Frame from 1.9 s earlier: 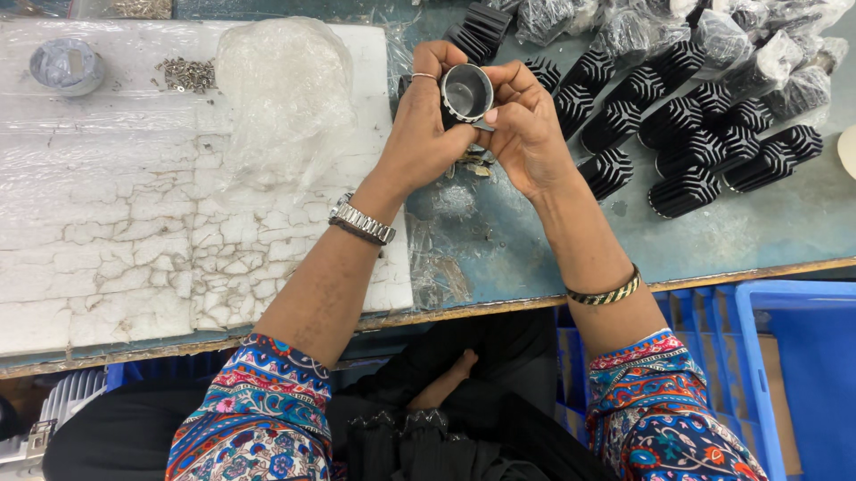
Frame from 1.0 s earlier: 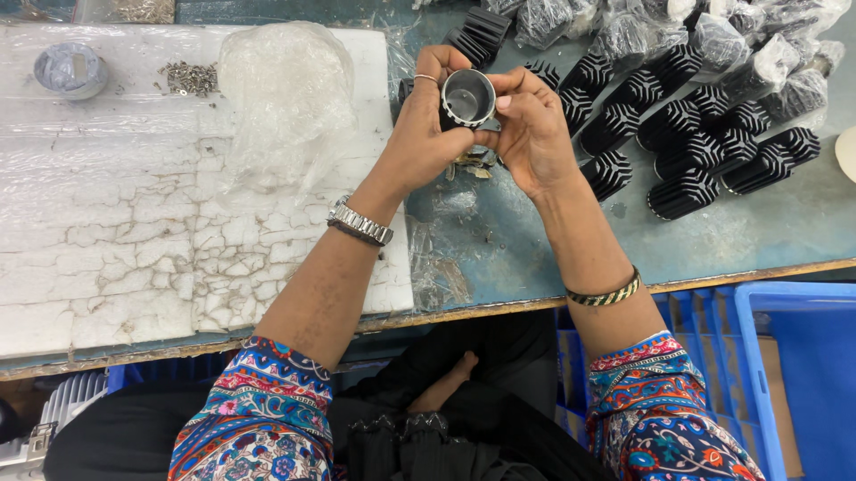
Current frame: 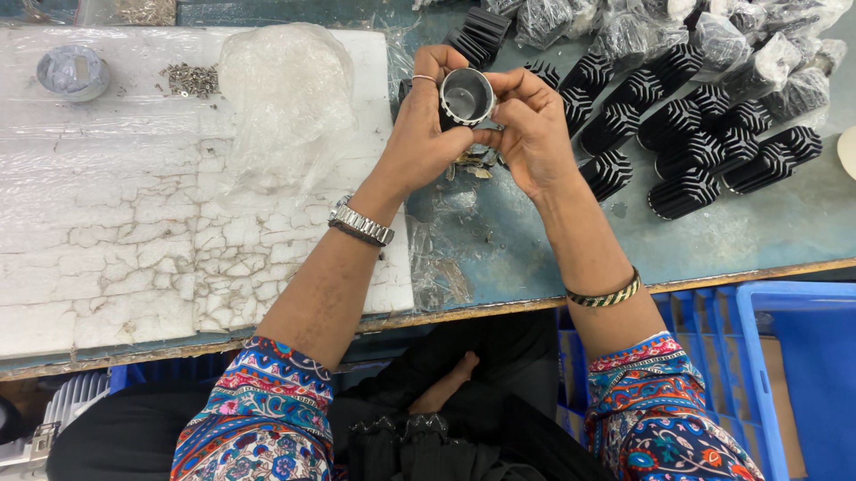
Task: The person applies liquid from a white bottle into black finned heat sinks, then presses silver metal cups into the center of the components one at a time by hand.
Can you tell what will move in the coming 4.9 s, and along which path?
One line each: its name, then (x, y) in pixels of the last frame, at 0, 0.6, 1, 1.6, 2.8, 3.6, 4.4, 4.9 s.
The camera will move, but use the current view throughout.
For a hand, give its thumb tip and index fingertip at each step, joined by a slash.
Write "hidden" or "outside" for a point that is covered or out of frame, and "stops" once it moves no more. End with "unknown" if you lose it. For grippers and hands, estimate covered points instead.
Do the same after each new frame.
black finned heat sink: (463, 100) (454, 96) (438, 79) (442, 82) (447, 79) (487, 1) (530, 20) (551, 30)
left hand: (461, 125)/(459, 67) (449, 113)/(449, 61) (441, 105)/(430, 45) (447, 113)/(435, 45) (450, 109)/(452, 31) (507, 25)/outside (556, 20)/outside (607, 185)/(604, 141)
right hand: (499, 103)/(485, 83) (491, 89)/(486, 99) (500, 95)/(490, 102) (489, 88)/(482, 92) (510, 93)/(492, 101) (455, 123)/(447, 119) (434, 131)/(438, 88) (420, 114)/(443, 117)

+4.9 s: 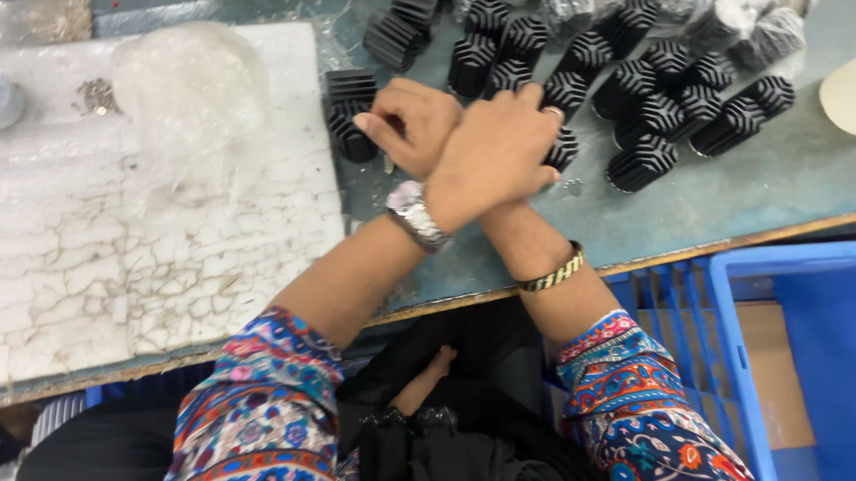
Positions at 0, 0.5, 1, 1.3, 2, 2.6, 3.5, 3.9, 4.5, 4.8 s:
black finned heat sink: (559, 150) (548, 148) (566, 128) (566, 124) (569, 129) (606, 46) (582, 78) (532, 111) (423, 107) (391, 98)
black finned heat sink: (352, 132) (352, 132) (352, 132) (355, 141) (375, 119) (482, 196) (557, 157) (558, 155) (544, 157) (544, 157)
left hand: (550, 171)/(542, 129) (547, 167)/(544, 121) (575, 130)/(548, 90) (569, 120)/(559, 82) (576, 128)/(553, 99) (582, 39)/(582, 32) (563, 137)/(598, 52) (511, 129)/(549, 85) (414, 121)/(430, 75) (389, 112)/(399, 67)
right hand: (361, 120)/(385, 120) (338, 163)/(361, 98) (342, 157)/(354, 89) (348, 150)/(357, 87) (370, 123)/(377, 81) (471, 216)/(503, 166) (555, 164)/(585, 129) (548, 168)/(570, 131) (472, 99)/(461, 94) (407, 129)/(398, 115)

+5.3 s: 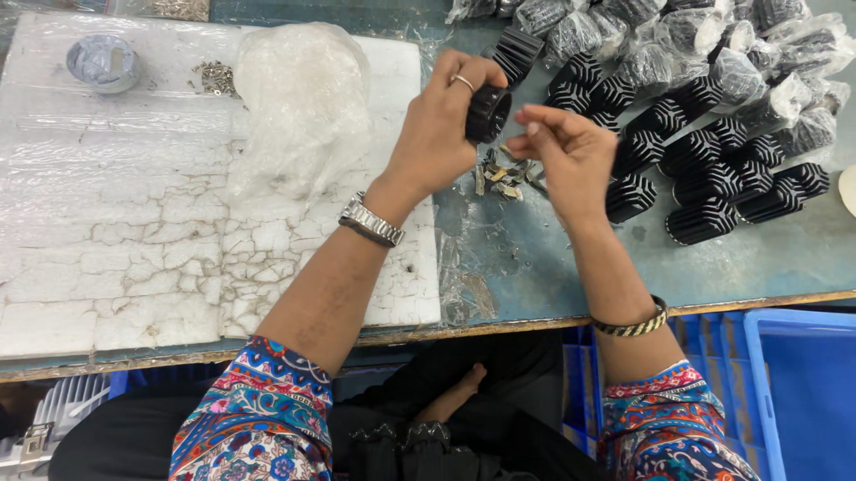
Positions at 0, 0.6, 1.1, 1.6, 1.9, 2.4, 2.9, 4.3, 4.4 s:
black finned heat sink: (486, 114) (502, 146) (501, 151) (498, 155) (494, 155) (496, 148) stops
left hand: (472, 128)/(496, 83) (511, 179)/(512, 105) (506, 169)/(499, 116) (494, 182)/(499, 116) (491, 183)/(492, 115) (504, 172)/(492, 120) (496, 161)/(494, 118) (501, 163)/(508, 102) (493, 167)/(508, 108)
right hand: (529, 125)/(525, 107) (510, 143)/(505, 114) (514, 148)/(504, 119) (502, 151)/(505, 130) (504, 145)/(501, 128) (523, 129)/(514, 121) (503, 149)/(501, 120) (500, 143)/(497, 118) (503, 138)/(500, 120)

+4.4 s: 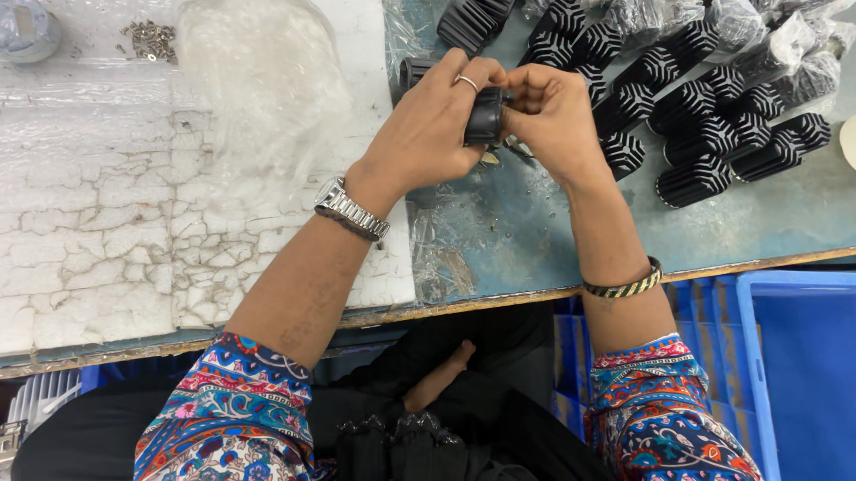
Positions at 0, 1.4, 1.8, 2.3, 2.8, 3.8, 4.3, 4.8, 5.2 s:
black finned heat sink: (481, 116) (469, 105) (473, 115) (473, 128) (468, 127) (479, 131) (477, 136) (473, 133) (460, 129)
left hand: (483, 142)/(497, 74) (485, 128)/(488, 57) (486, 153)/(491, 64) (479, 152)/(489, 57) (475, 153)/(493, 58) (482, 159)/(489, 67) (474, 164)/(479, 67) (471, 161)/(486, 65) (464, 171)/(491, 68)
right hand: (494, 108)/(490, 89) (505, 98)/(495, 73) (493, 102)/(489, 87) (473, 111)/(489, 99) (487, 110)/(483, 100) (490, 113)/(484, 99) (470, 118)/(490, 112) (475, 116)/(482, 109) (486, 118)/(479, 106)

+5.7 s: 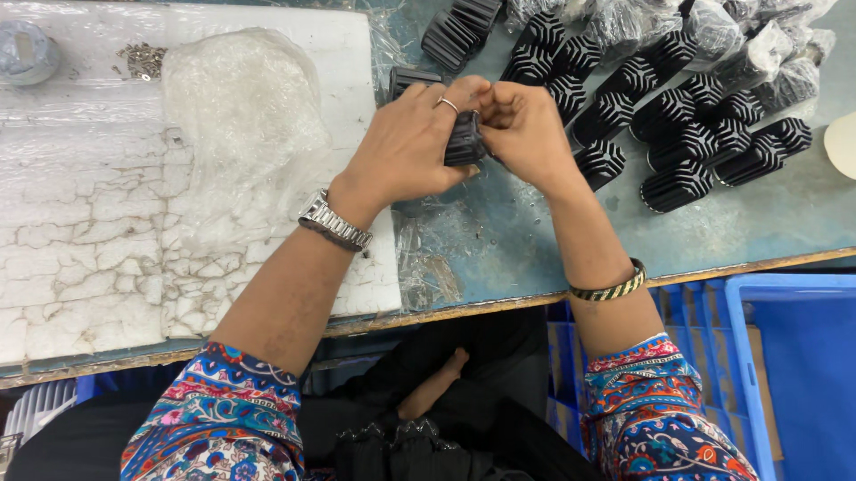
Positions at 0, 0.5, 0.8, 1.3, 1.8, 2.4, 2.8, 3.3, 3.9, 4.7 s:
black finned heat sink: (460, 138) (465, 136) (463, 138) (456, 134) (455, 124) (449, 117) (457, 119) (451, 129) (447, 120) (455, 134)
left hand: (473, 170)/(482, 76) (471, 167)/(464, 77) (471, 168)/(455, 99) (451, 163)/(448, 125) (461, 160)/(459, 103) (450, 153)/(452, 97) (478, 162)/(457, 90) (462, 169)/(459, 123) (462, 166)/(456, 104) (485, 157)/(441, 137)
right hand: (475, 129)/(465, 112) (464, 116)/(469, 108) (462, 118)/(468, 112) (476, 122)/(471, 111) (503, 98)/(505, 94) (486, 99)/(480, 85) (477, 102)/(475, 96) (506, 78)/(502, 72) (485, 105)/(474, 93) (467, 136)/(459, 120)

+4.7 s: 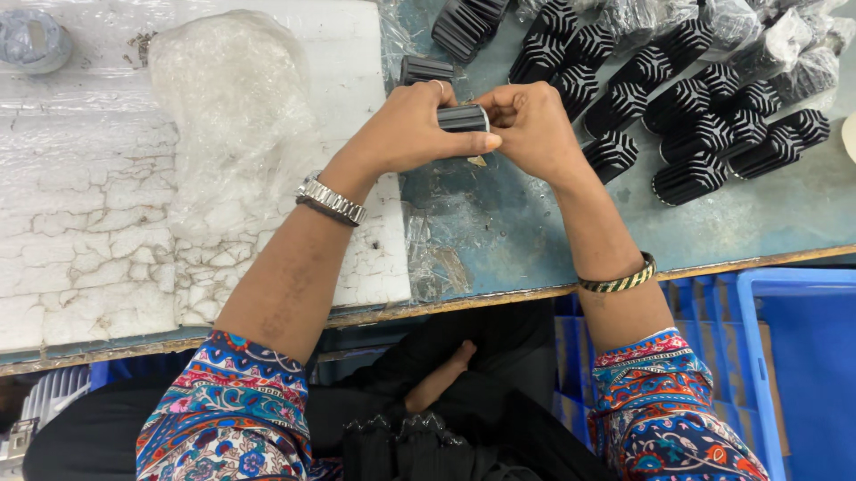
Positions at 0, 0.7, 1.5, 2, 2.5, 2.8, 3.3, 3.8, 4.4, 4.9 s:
black finned heat sink: (461, 127) (460, 133) (441, 123) (446, 125) (443, 126) (444, 125) (442, 129) (457, 139) (452, 140) (447, 141)
left hand: (492, 150)/(448, 130) (485, 145)/(451, 109) (455, 153)/(448, 126) (462, 146)/(453, 115) (462, 153)/(456, 113) (454, 144)/(452, 117) (453, 114)/(450, 134) (471, 146)/(459, 129) (465, 156)/(453, 128) (462, 154)/(451, 131)
right hand: (474, 130)/(466, 113) (477, 132)/(457, 95) (488, 107)/(470, 91) (473, 116)/(464, 101) (477, 121)/(463, 101) (480, 118)/(465, 104) (482, 116)/(478, 104) (473, 113)/(472, 101) (477, 117)/(473, 102) (484, 114)/(476, 107)

